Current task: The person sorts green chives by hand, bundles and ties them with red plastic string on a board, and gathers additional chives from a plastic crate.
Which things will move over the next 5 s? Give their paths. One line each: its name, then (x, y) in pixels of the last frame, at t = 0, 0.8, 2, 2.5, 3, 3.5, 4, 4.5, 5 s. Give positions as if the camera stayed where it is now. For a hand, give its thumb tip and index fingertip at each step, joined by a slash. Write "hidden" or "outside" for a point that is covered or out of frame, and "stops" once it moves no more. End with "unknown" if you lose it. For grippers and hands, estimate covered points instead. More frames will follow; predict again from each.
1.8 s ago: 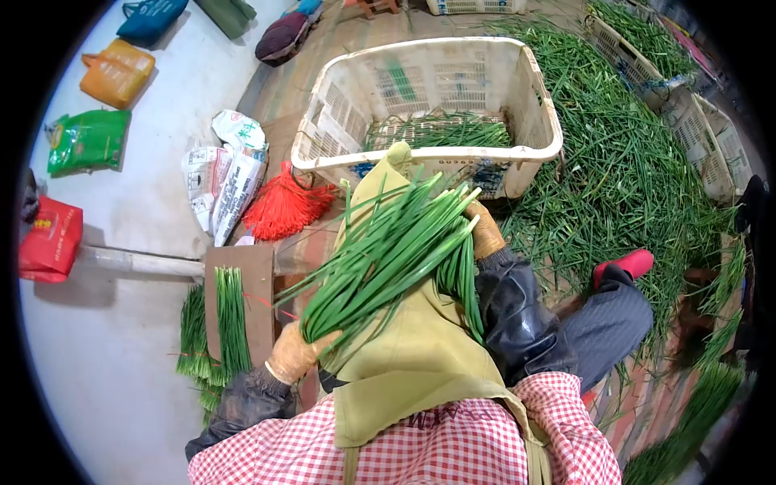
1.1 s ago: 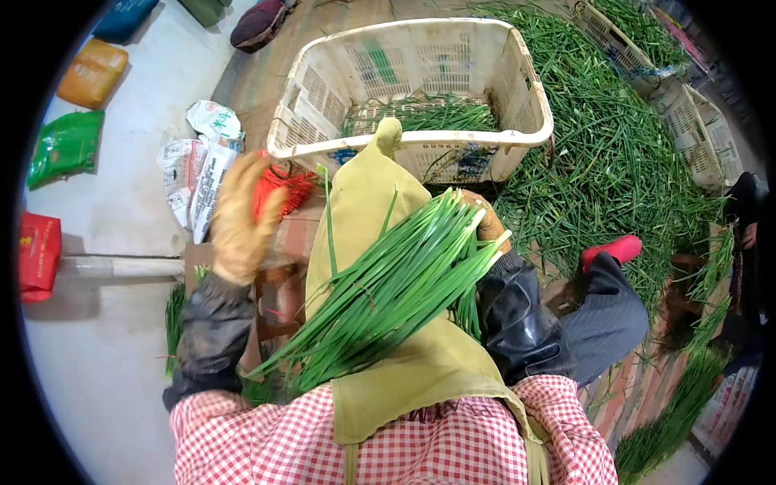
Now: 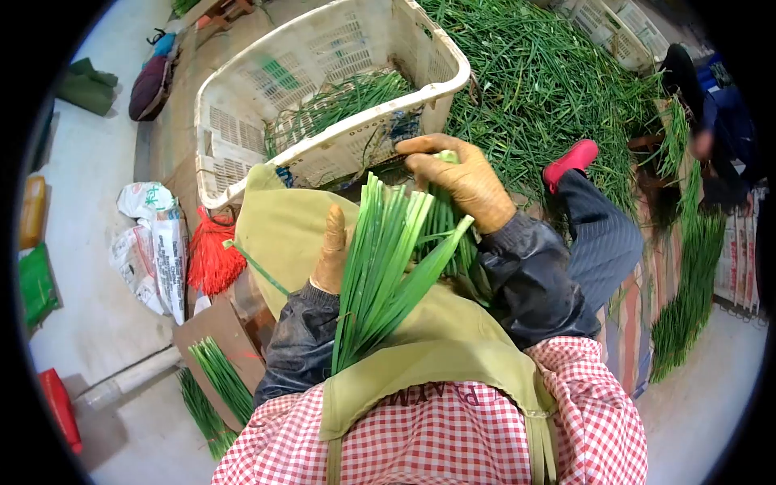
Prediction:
loose bunch of green chives: (382, 267) (355, 270) (337, 267) (325, 268) (318, 275) (324, 268) (328, 269) (342, 267) (339, 264)
aligned bunch of green chives: (455, 242) (450, 263) (421, 243) (449, 231) (424, 250) (488, 224) (479, 224) (444, 253) (488, 216)
left hand: (326, 209)/(396, 214) (308, 247)/(355, 225) (296, 255)/(351, 213) (305, 255)/(351, 213) (296, 250)/(330, 213) (322, 247)/(342, 208) (330, 239)/(331, 196) (353, 236)/(342, 197) (348, 233)/(340, 199)
right hand: (415, 161)/(408, 153) (414, 231)/(406, 221) (391, 185)/(385, 185) (401, 172)/(396, 158) (379, 199)/(376, 202) (444, 135)/(446, 122) (422, 158)/(439, 151) (378, 205)/(381, 201) (430, 147)/(436, 131)

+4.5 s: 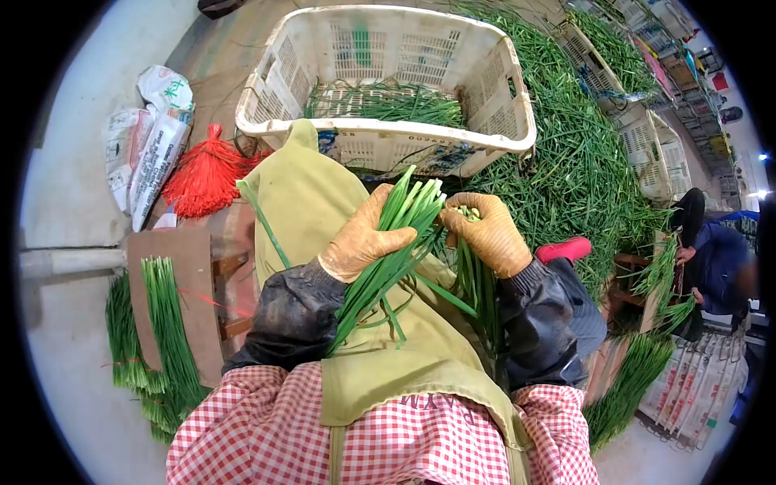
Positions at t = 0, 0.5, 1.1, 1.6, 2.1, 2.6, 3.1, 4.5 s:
loose bunch of green chives: (388, 255) (385, 251) (377, 260) (399, 273) (409, 285) hidden hidden hidden
aligned bunch of green chives: (478, 281) (514, 267) (450, 267) (454, 280) (476, 298) (664, 192) (434, 116) (467, 183)
left hand: (417, 233)/(416, 193) (414, 228)/(412, 193) (399, 217)/(420, 204) (427, 222)/(421, 215) (438, 233)/(441, 244) (464, 191)/(463, 162) (394, 143)/(421, 148) (414, 142)/(461, 115)
right hand: (443, 217)/(441, 214) (498, 191)/(504, 181) (438, 207)/(433, 199) (433, 209)/(425, 203) (463, 232)/(443, 214) (694, 148)/(700, 144) (416, 190)/(400, 171) (618, 182)/(619, 178)

